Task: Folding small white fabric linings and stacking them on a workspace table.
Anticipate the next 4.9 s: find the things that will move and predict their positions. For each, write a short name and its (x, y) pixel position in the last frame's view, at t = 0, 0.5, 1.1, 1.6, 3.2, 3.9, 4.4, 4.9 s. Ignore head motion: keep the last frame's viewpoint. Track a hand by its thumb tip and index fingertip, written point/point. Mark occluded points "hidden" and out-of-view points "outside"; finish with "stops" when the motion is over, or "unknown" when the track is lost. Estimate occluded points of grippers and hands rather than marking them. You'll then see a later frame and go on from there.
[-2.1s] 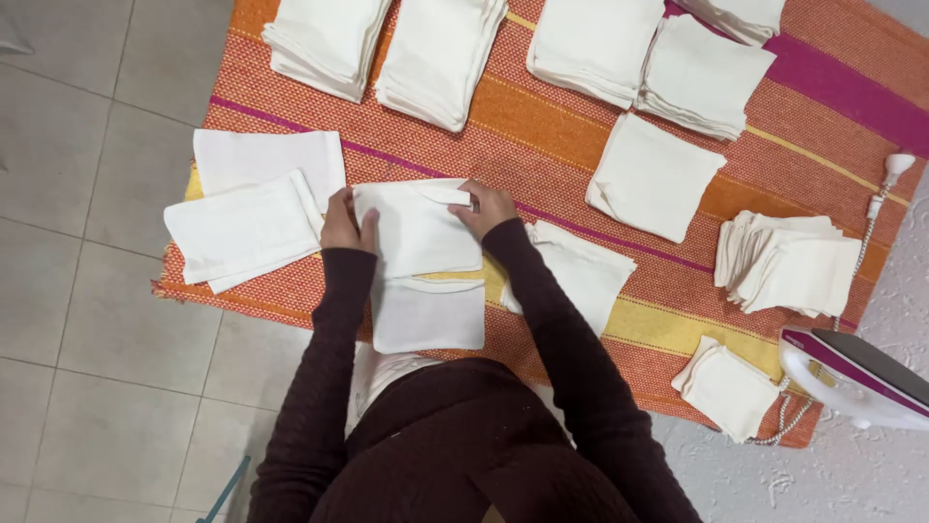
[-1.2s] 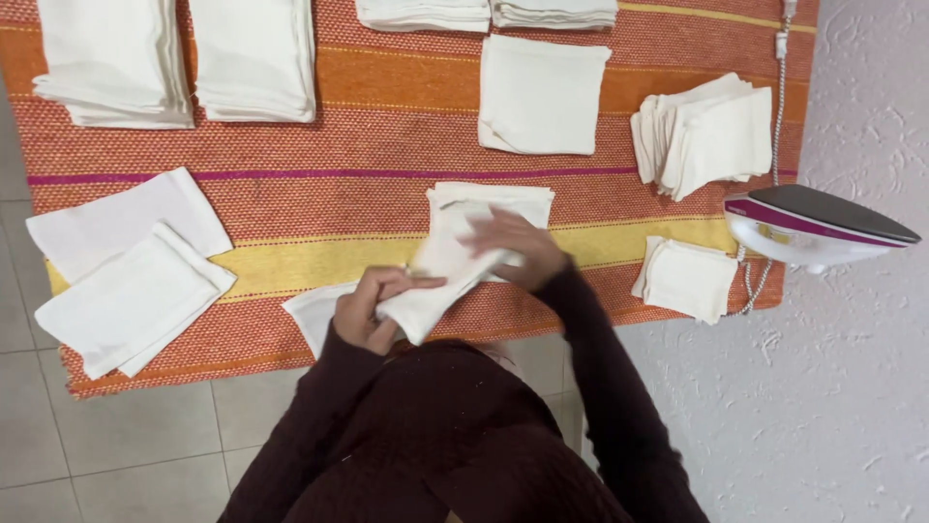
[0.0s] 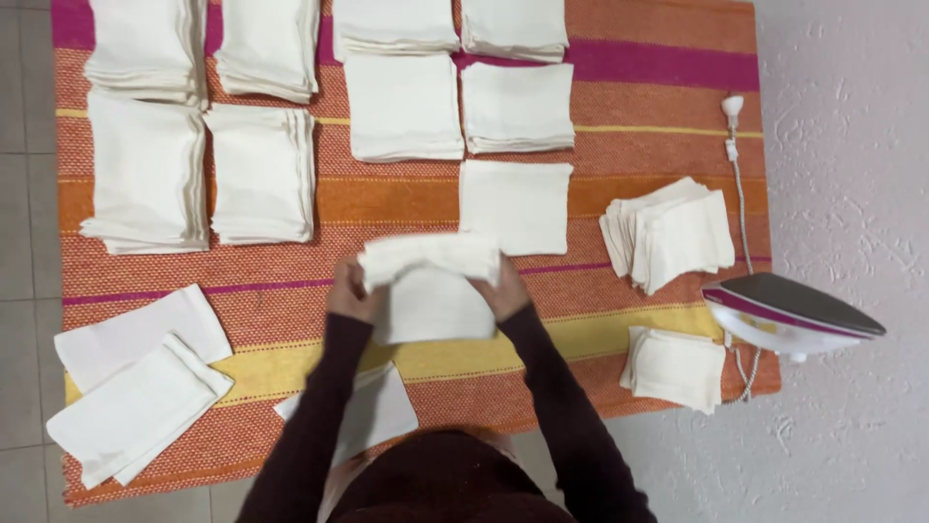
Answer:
white square fabric lining: (431, 288) (381, 205) (393, 197) (397, 194) (380, 248) stops
thin white hemmed lining: (374, 407) (374, 407) (374, 407) (374, 407) (331, 434) (388, 378) (405, 372) (405, 372)
small bunch of white hemmed linings: (138, 411) (138, 411) (138, 411) (138, 411) (138, 411) (160, 441) (243, 417) (323, 379)
left hand: (380, 285)/(360, 274) (413, 221)/(423, 202) (432, 219)/(434, 187) (435, 215)/(439, 184) (78, 488)/outside (77, 490)/(70, 490) (221, 514)/(206, 477) (271, 389)/(261, 384)
right hand: (466, 278)/(482, 253) (429, 203)/(444, 171) (536, 221)/(564, 221) (539, 226)/(551, 240) (363, 412)/(367, 396) (380, 393)/(370, 383) (280, 415)/(261, 386) (380, 419)/(390, 403)

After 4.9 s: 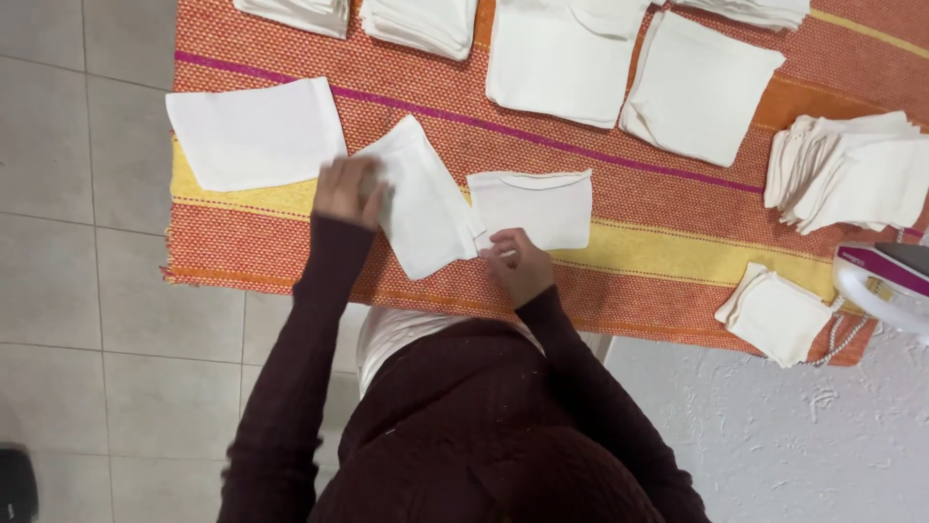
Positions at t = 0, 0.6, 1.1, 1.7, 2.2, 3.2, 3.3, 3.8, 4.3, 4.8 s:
thin white hemmed lining: (534, 209) (534, 209) (534, 209) (534, 209) (534, 209) (514, 212) (527, 210) (511, 215) (510, 223) (486, 195)
small bunch of white hemmed linings: (418, 199) (428, 203) (422, 210) (420, 194) (415, 203) (481, 274) (497, 276) (569, 275) (592, 271) (494, 273)
left hand: (390, 185)/(382, 175) (418, 210)/(411, 195) (450, 277)/(458, 263) (397, 155)/(379, 137) (387, 161)/(371, 133) (457, 286)/(463, 267) (483, 290)/(492, 270) (478, 196)/(469, 173) (463, 217)/(456, 212) (461, 247)/(461, 202)
right hand: (482, 253)/(493, 241) (495, 271)/(499, 270) (458, 225)/(446, 179) (452, 235)/(460, 212) (452, 233)/(465, 204) (527, 228)/(540, 192) (523, 282)/(523, 224) (600, 285)/(601, 283) (637, 263)/(631, 278) (540, 254)/(565, 279)

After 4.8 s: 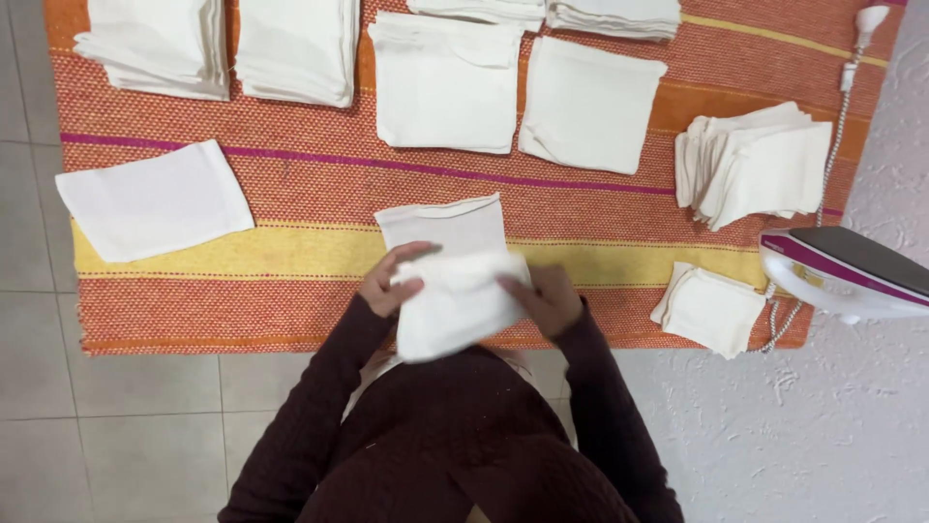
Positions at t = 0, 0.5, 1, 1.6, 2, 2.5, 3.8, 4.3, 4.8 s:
thin white hemmed lining: (444, 228) (445, 200) (457, 166) hidden hidden hidden hidden hidden hidden
small bunch of white hemmed linings: (459, 302) (442, 234) (447, 185) (445, 54) (440, 49) (439, 61) (532, 168) stops
bunch of rectangular white linings: (710, 308) (710, 308) (710, 308) (710, 308) (710, 308) (710, 308) (710, 308) (710, 308) (698, 352)
left hand: (424, 280)/(422, 236) (404, 222)/(382, 196) (404, 180)/(389, 168) (414, 38)/outside (414, 35)/outside (409, 64)/(391, 16) (429, 113)/(434, 72) (566, 316)/(569, 289) (674, 344)/(649, 319)
right hand: (497, 282)/(523, 304) (481, 213)/(498, 201) (499, 195)/(508, 171) (498, 50)/(507, 49) (492, 56)/(508, 47) (472, 75)/(521, 44) (325, 237)/(362, 151) outside (863, 449)/(868, 434)

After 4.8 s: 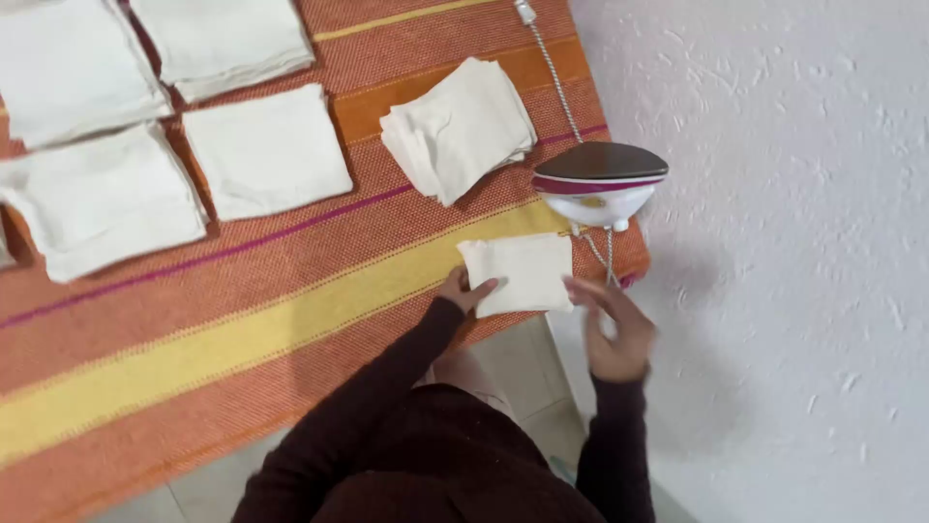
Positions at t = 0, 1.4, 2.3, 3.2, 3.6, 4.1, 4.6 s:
bunch of rectangular white linings: (518, 273) (284, 283) (281, 276) (273, 276) (239, 262) (111, 340) (127, 340)
bunch of rectangular white linings: hidden hidden hidden hidden (232, 314) (232, 314) (242, 286)
left hand: (496, 278)/(476, 265) (282, 356)/(267, 327) (333, 333)/(326, 327) (285, 309)/(287, 301) (206, 285)/(221, 283) (153, 382)/(170, 389) (240, 277)/(226, 258)
right hand: (583, 298)/(570, 281) (359, 308)/(370, 268) (357, 332)/(351, 320) (338, 312)/(336, 304) (342, 335)/(333, 319) (309, 258)/(303, 246) (294, 233)/(300, 229)

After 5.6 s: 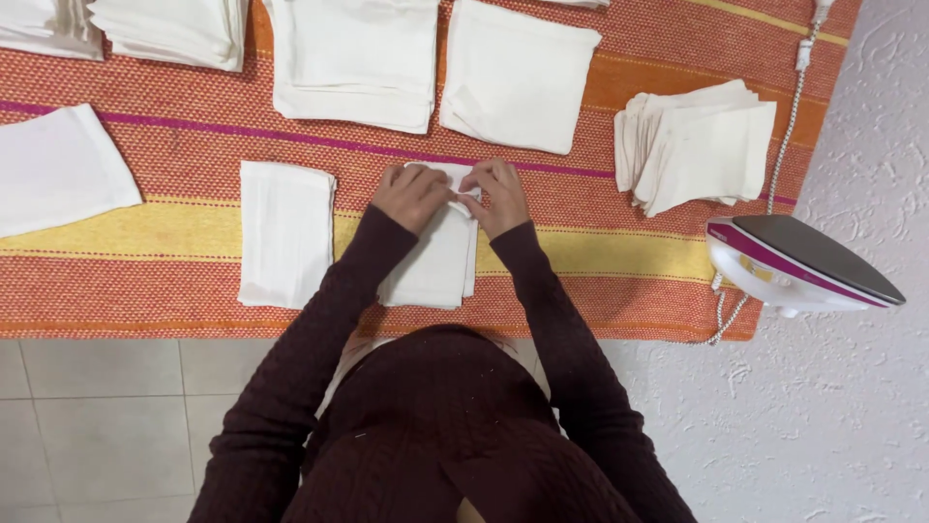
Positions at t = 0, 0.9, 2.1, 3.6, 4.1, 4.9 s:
bunch of rectangular white linings: (434, 240) (429, 275) (324, 280) (299, 260) stops
thin rectangular white lining: hidden (437, 213) (422, 272) (465, 248) (440, 235) (444, 231)
bunch of cream fabric linings: (703, 148) (703, 148) (703, 148) (703, 148) (692, 146) (671, 265)
left hand: (448, 204)/(448, 199) (436, 283)/(437, 282) (282, 306)/(273, 302) (419, 259)/(404, 243) (402, 251)/(379, 237) (420, 239)/(404, 236)
right hand: (459, 199)/(465, 192) (470, 183)/(479, 179) (374, 226)/(374, 198) (507, 245)/(517, 226) (662, 145)/(697, 140) (616, 298)/(657, 285)

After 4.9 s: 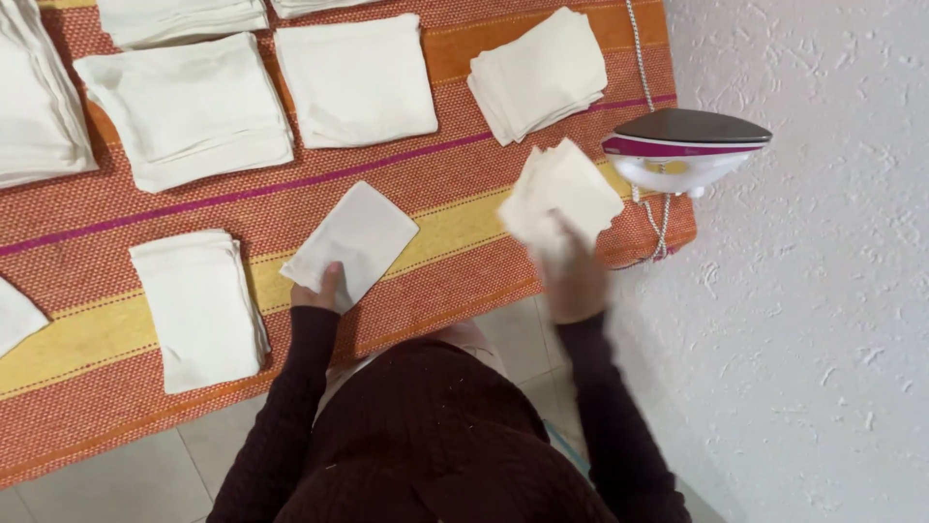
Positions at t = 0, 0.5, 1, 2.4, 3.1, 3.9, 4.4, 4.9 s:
thin rectangular white lining: (350, 245) (366, 267) (354, 288) (336, 294) stops
bunch of cream fabric linings: (560, 196) (514, 226) (520, 227) (514, 232) (515, 233) (515, 226) (589, 222) (469, 316)
left hand: (337, 263)/(326, 267) (354, 286)/(341, 271) (325, 333)/(307, 327) (469, 274)/(466, 271) (472, 273)/(469, 271) (476, 271)/(470, 274) (436, 284)/(429, 261) (434, 335)/(420, 279)
right hand: (529, 247)/(558, 219) (494, 287)/(497, 270) (497, 280)/(505, 273) (490, 279)/(491, 272) (491, 283)/(489, 276) (465, 285)/(486, 269) (612, 234)/(611, 235) (518, 284)/(517, 277)

